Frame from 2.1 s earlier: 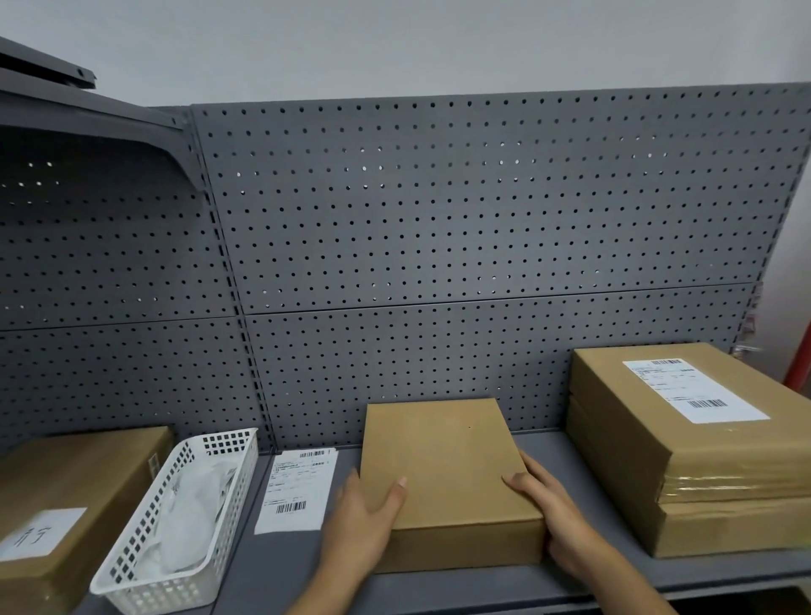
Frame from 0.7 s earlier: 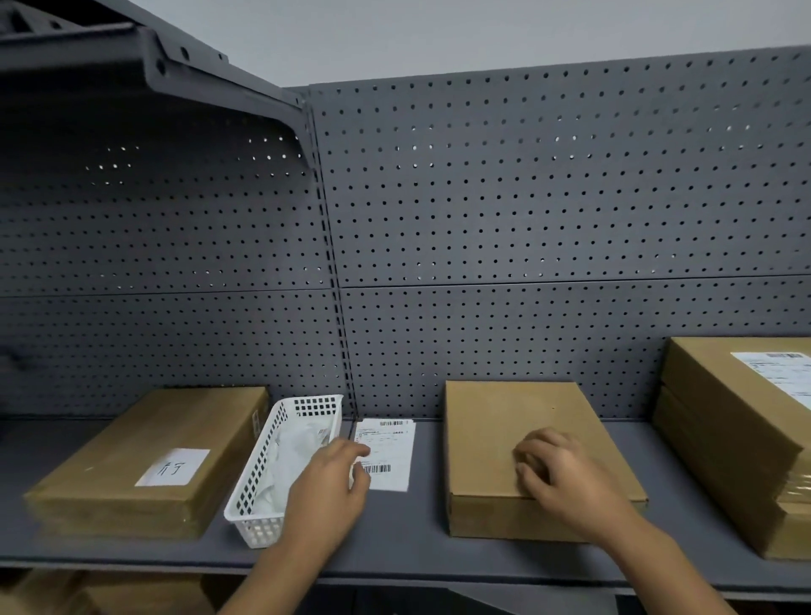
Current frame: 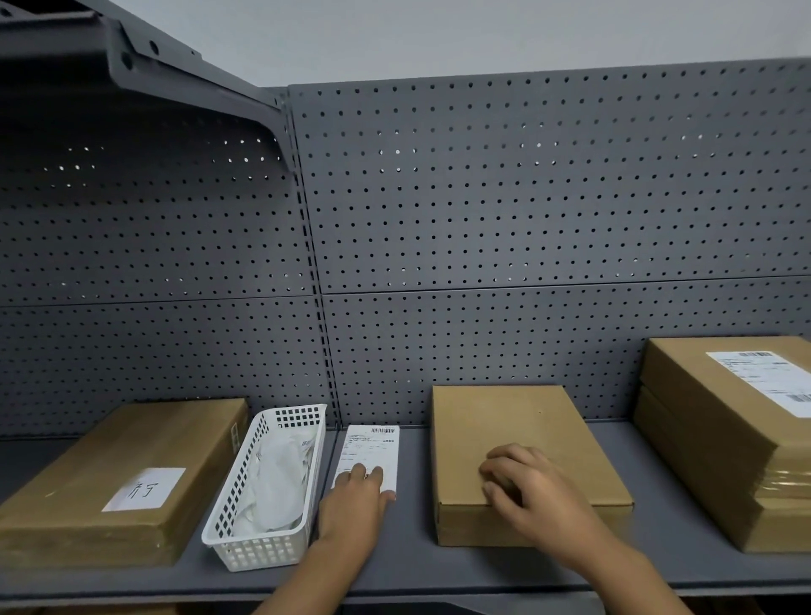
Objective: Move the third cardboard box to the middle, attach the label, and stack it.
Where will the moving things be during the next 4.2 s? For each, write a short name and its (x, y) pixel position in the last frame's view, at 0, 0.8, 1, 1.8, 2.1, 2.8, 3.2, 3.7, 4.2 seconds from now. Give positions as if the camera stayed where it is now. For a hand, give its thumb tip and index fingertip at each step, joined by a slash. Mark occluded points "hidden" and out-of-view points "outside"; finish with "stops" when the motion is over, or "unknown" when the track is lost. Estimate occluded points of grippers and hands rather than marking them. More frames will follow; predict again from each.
printed shipping label: (369, 457) (447, 401) (492, 402) (515, 396) (515, 393) (514, 397) (513, 399) (516, 396) (518, 409)
left hand: (389, 487)/(376, 469) (420, 432)/(426, 387) (465, 433)/(468, 382) (509, 441)/(514, 395) (513, 437)/(520, 394) (505, 431)/(518, 400) (507, 432)/(517, 400) (509, 431)/(528, 392) (513, 438)/(538, 420)
right hand: (487, 483)/(479, 475) (501, 445)/(486, 431) (496, 439)/(484, 413) (524, 431)/(516, 409) (530, 428)/(520, 407) (531, 423)/(516, 412) (528, 423)/(517, 411) (528, 412)/(523, 401) (520, 415)/(523, 419)

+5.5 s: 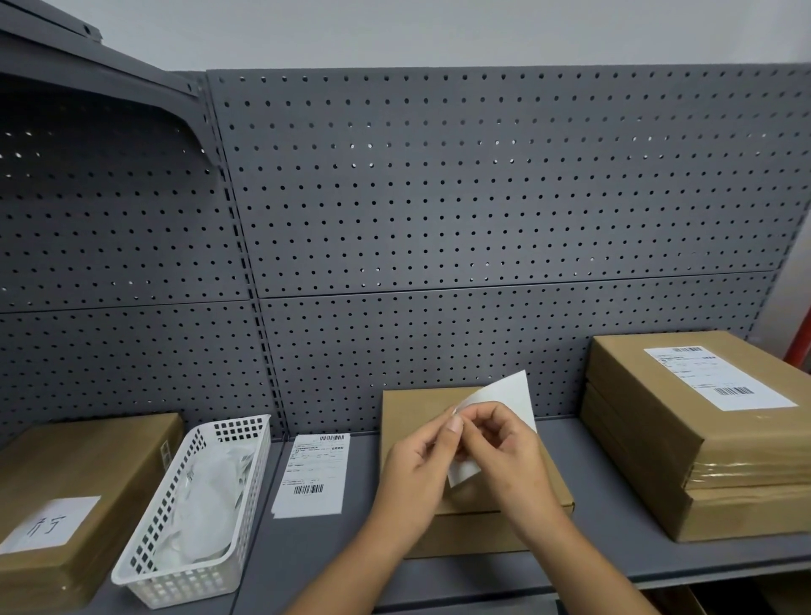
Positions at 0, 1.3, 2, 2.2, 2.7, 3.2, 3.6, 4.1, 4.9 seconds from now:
printed shipping label: (494, 418) (416, 425) (292, 396) (213, 416) (8, 469) outside outside outside (77, 430)
white label backing paper: hidden (488, 433) (525, 419) (473, 412) (239, 407) (215, 479) (208, 490) (202, 509) (212, 490)
left hand: (451, 421)/(471, 408) (389, 416)/(401, 414) (255, 408)/(269, 406) (172, 430)/(190, 429) outside outside outside outside (51, 441)/(47, 497)
right hand: (461, 423)/(457, 424) (518, 428)/(508, 435) (537, 420)/(544, 433) (485, 414)/(489, 423) (234, 498)/(218, 451) (177, 542)/(205, 523) (159, 555)/(206, 551) (201, 498)/(220, 504) (293, 424)/(274, 413)

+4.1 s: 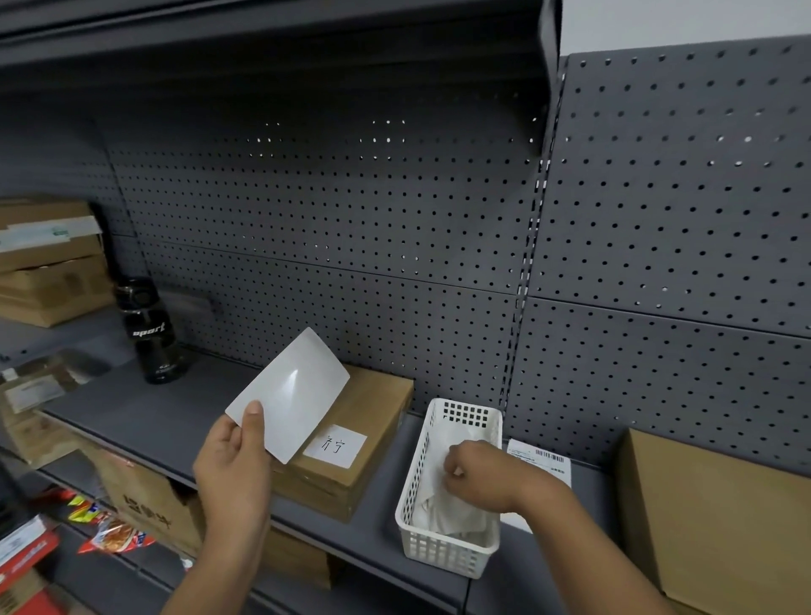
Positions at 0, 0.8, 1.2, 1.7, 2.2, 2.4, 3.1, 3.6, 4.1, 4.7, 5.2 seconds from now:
printed shipping label: (288, 394) (413, 391) (619, 424) (797, 526) outside outside (806, 512) (788, 516) (783, 519) (773, 522) (769, 527)
white label backing paper: (454, 488) (458, 471) stops
left hand: (251, 405)/(265, 401) (395, 394)/(392, 442) (574, 430)/(581, 410) (745, 552)/(778, 512) outside (809, 539)/(782, 496) (780, 534)/(729, 479) (768, 548)/(721, 499) (754, 567)/(725, 513) (748, 538)/(722, 499) (744, 528)/(731, 482)
right hand: (454, 477)/(471, 491) (603, 454)/(583, 434) (683, 474)/(661, 453) outside outside outside outside outside (790, 576)/(795, 513) (798, 562)/(802, 492) (780, 550)/(800, 483)

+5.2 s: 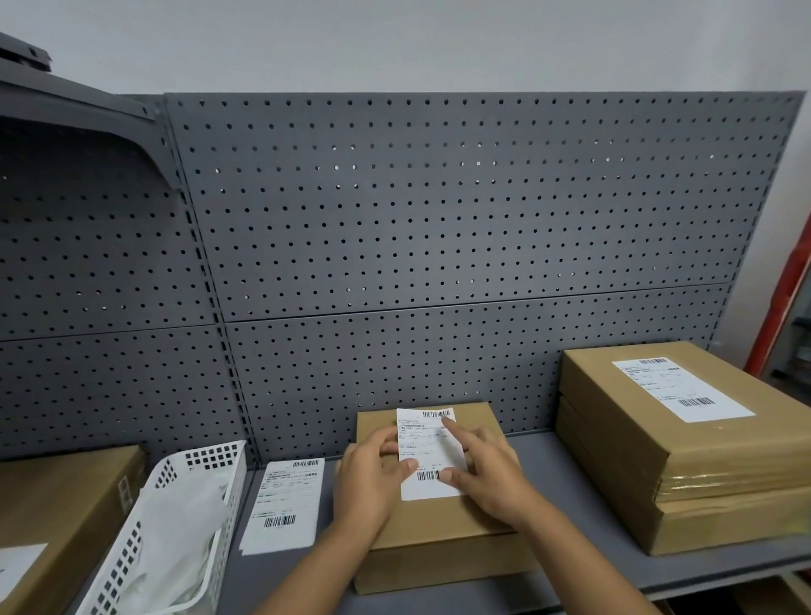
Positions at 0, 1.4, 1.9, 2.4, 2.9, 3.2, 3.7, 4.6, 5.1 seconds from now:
left hand: (416, 461)/(406, 429) (404, 429)/(382, 438) (415, 418)/(385, 416) (402, 408)/(381, 409) (407, 410)/(379, 407) (397, 411)/(377, 404) (425, 441)/(424, 438) (427, 471)/(429, 445) (427, 466)/(428, 439)
right hand: (438, 466)/(447, 411) (444, 427)/(460, 434) (430, 415)/(459, 417) (448, 414)/(453, 414) (438, 407)/(459, 408) (454, 405)/(460, 412) (444, 442)/(430, 432) (444, 467)/(440, 477) (454, 471)/(436, 465)

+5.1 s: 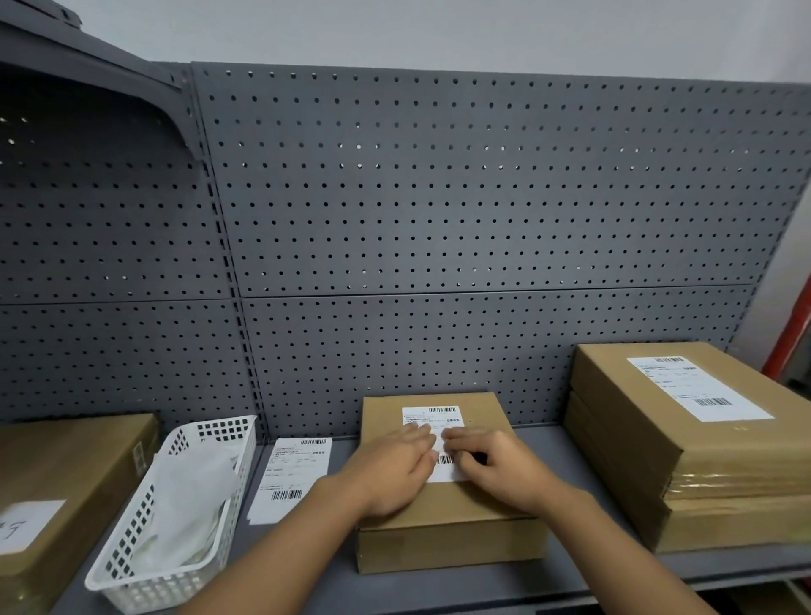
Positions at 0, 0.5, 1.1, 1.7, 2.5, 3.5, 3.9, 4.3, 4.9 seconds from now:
plain cardboard box: (446, 476) (446, 476) (446, 476) (446, 476) (446, 473) (464, 401) (571, 371) (696, 353) (731, 360)
printed shipping label: (436, 444) (436, 444) (436, 444) (436, 444) (436, 444) (453, 361) (561, 329) (685, 309) (716, 329)
left hand: (435, 449)/(436, 424) (436, 472)/(441, 451) (435, 488)/(439, 449) (416, 490)/(420, 452) (385, 484)/(387, 458) (387, 403)/(397, 397) (508, 367)/(509, 357) (650, 341)/(630, 333) (701, 351)/(654, 355)
right hand: (462, 457)/(444, 450) (462, 471)/(444, 459) (477, 477)/(451, 467) (494, 473)/(480, 462) (509, 470)/(495, 475) (546, 380)/(533, 379) (677, 341)/(661, 345) outside/(784, 338) outside

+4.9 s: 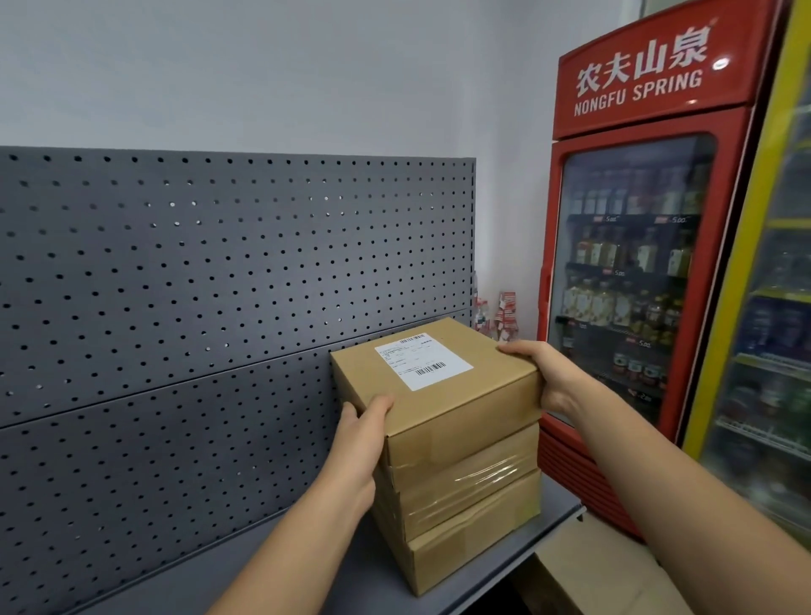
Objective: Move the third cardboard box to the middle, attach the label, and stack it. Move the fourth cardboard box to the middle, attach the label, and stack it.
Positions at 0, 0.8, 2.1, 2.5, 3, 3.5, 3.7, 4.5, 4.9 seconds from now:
left hand: (394, 392)/(377, 399) (391, 388)/(374, 399) (236, 436)/(223, 406) (25, 540)/(9, 496) outside outside unknown
right hand: (498, 348)/(491, 356) (499, 353)/(492, 362) (362, 383)/(363, 354) (232, 435)/(244, 395) (7, 562)/(34, 515) outside outside outside outside

